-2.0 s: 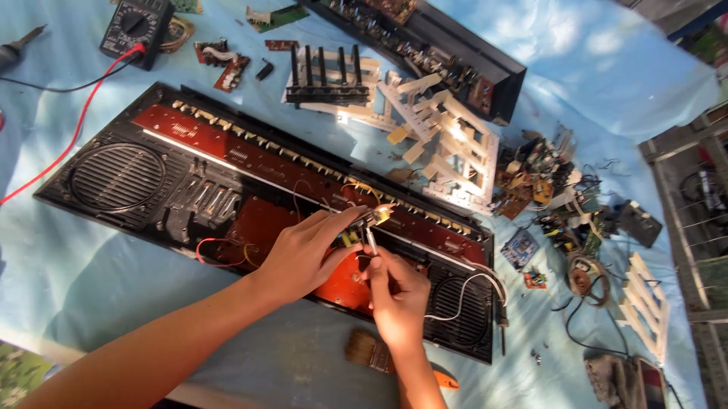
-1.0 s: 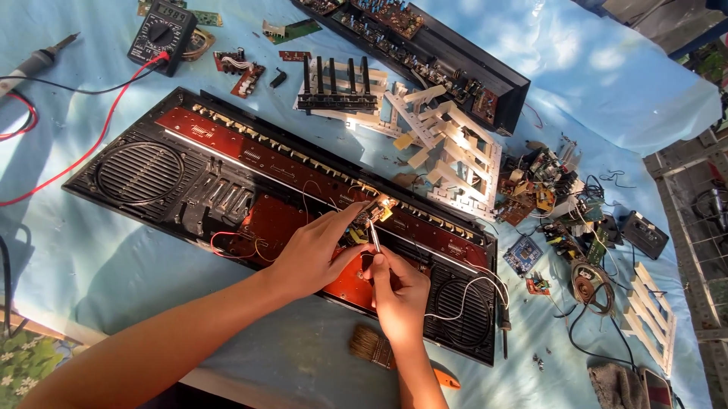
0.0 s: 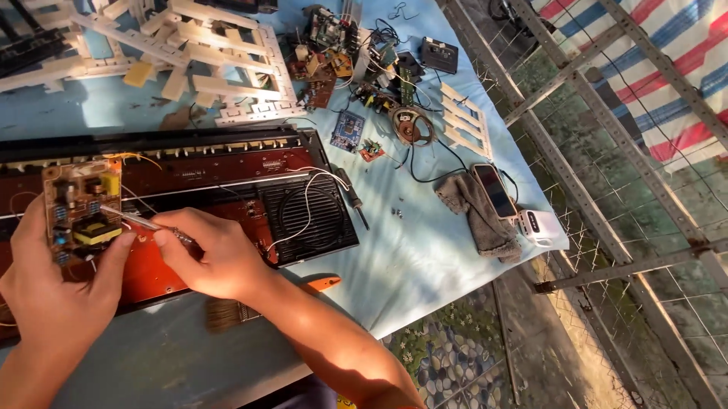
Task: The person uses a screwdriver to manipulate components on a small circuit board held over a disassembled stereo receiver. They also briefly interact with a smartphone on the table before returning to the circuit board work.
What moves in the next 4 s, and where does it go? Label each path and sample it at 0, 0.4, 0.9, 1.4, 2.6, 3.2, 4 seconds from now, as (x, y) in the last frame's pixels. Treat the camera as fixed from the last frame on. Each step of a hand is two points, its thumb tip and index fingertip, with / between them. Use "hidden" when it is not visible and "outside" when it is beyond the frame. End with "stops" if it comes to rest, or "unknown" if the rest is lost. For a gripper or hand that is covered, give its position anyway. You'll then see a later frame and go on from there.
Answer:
small brown circuit board with yellow transformer: (84, 210) (108, 219) (133, 248) (66, 268) (41, 236) (78, 204) (96, 201)
clear-handled tester screwdriver: (146, 224) (180, 178) (102, 231) (116, 246) (154, 238) (196, 183) (176, 204)
left hand: (127, 246)/(49, 196) (113, 254)/(86, 207) (121, 286)/(141, 211) (91, 311)/(54, 216) (53, 287)/outside (97, 238)/(46, 180) (109, 238)/(62, 184)
right hand: (163, 240)/(155, 221) (187, 209)/(199, 196) (159, 250)/(151, 235) (151, 258)/(141, 239) (165, 246)/(165, 232) (231, 206)/(243, 192) (196, 214)/(208, 205)

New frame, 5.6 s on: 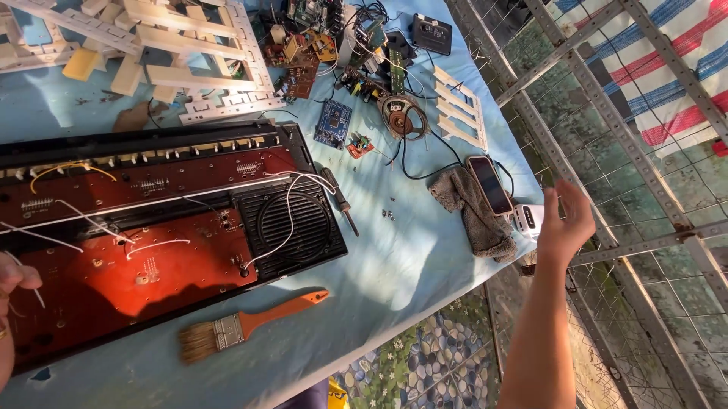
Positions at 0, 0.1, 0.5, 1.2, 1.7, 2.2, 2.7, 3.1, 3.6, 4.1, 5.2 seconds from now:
small brown circuit board with yellow transformer: hidden hidden hidden outside outside (10, 273) outside outside outside outside outside
clear-handled tester screwdriver: hidden hidden hidden hidden (62, 254) (85, 238) (106, 224) (110, 202) (43, 231) (25, 244) (53, 258)
right hand: (549, 190)/(559, 182) (537, 209)/(549, 200) (516, 207)/(522, 199) (577, 181)/(534, 173) (17, 306)/outside (120, 294)/(106, 263) (109, 242)/(122, 221) (123, 230)/(138, 193) (86, 235)/(71, 222) (77, 243)/(56, 229) (73, 262)/(75, 238)

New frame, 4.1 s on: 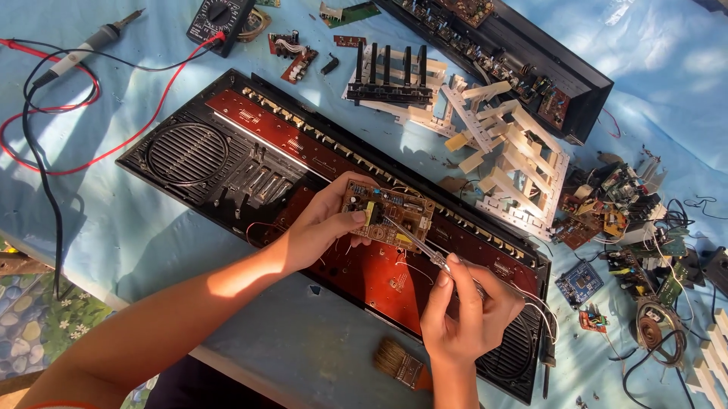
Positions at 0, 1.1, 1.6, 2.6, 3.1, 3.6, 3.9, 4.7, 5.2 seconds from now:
small brown circuit board with yellow transformer: (387, 215) (382, 240) (379, 248) (380, 246) (383, 234) (380, 233) (379, 232) stops
clear-handled tester screwdriver: (430, 253) (419, 264) (411, 263) (410, 269) (413, 257) (407, 257) stops
left hand: (363, 214)/(377, 193) (373, 250)/(383, 223) (382, 270)/(386, 228) (380, 267)/(382, 226) (389, 245)/(392, 222) (384, 240)/(384, 222) (382, 237)/(376, 225) (380, 234)/(373, 224) (380, 226)/(362, 230)
right hand: (451, 273)/(453, 260) (424, 274)/(438, 264) (420, 273)/(427, 265) (414, 277)/(423, 274) (418, 271)/(427, 269) (414, 270)/(420, 265) (412, 270)/(418, 266) (408, 268)/(417, 263) (406, 267)/(413, 261)

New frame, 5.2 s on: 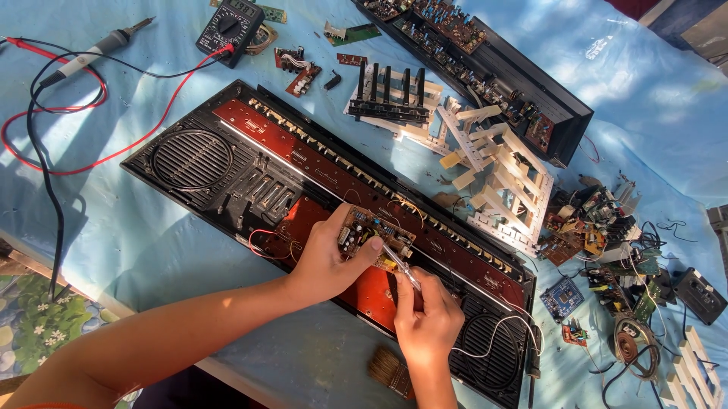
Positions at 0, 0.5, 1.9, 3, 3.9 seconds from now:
small brown circuit board with yellow transformer: (377, 239) (377, 237) (375, 234) (389, 276) (414, 267)
clear-handled tester screwdriver: (403, 268) (400, 264) (399, 265) (425, 291) (474, 295)
left hand: (381, 238)/(363, 240) (381, 233)/(368, 236) (381, 231)/(366, 235) (388, 298)/(396, 257) (400, 296)/(402, 224)
right hand: (403, 278)/(410, 271) (401, 276)/(408, 270) (395, 276)/(406, 269) (425, 295)/(435, 293) (428, 289)/(421, 305)

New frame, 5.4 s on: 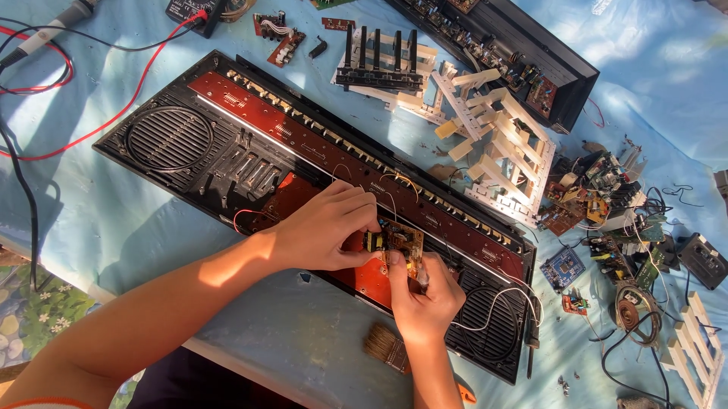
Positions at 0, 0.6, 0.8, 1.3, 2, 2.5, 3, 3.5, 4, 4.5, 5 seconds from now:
left hand: (373, 250)/(369, 233) (374, 245)/(379, 227) (376, 244)/(380, 228) (384, 251)/(377, 231) (386, 246)/(379, 227) stops
right hand: (399, 253)/(411, 281) (401, 253)/(411, 278) (401, 254)/(411, 277) (402, 254)/(411, 275) (407, 254)/(414, 278) (408, 256)/(420, 285) stops

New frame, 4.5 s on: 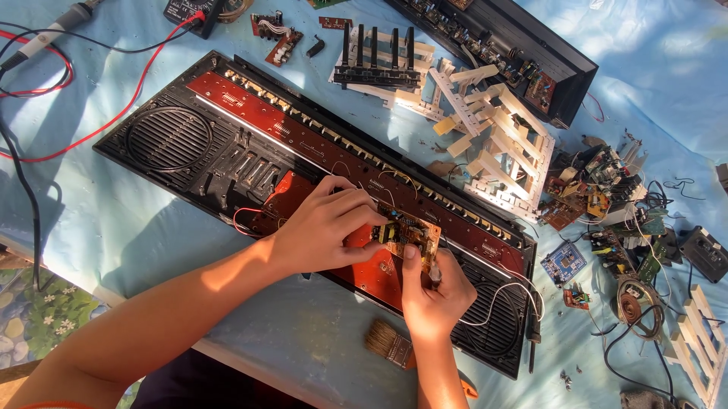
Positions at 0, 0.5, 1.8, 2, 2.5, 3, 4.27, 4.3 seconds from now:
left hand: (387, 245)/(381, 222) (385, 243)/(381, 222) (379, 243)/(383, 223) (389, 248)/(384, 222) (387, 245)/(384, 222) (382, 241)/(381, 222) (392, 268)/(401, 201) (392, 271)/(403, 200)

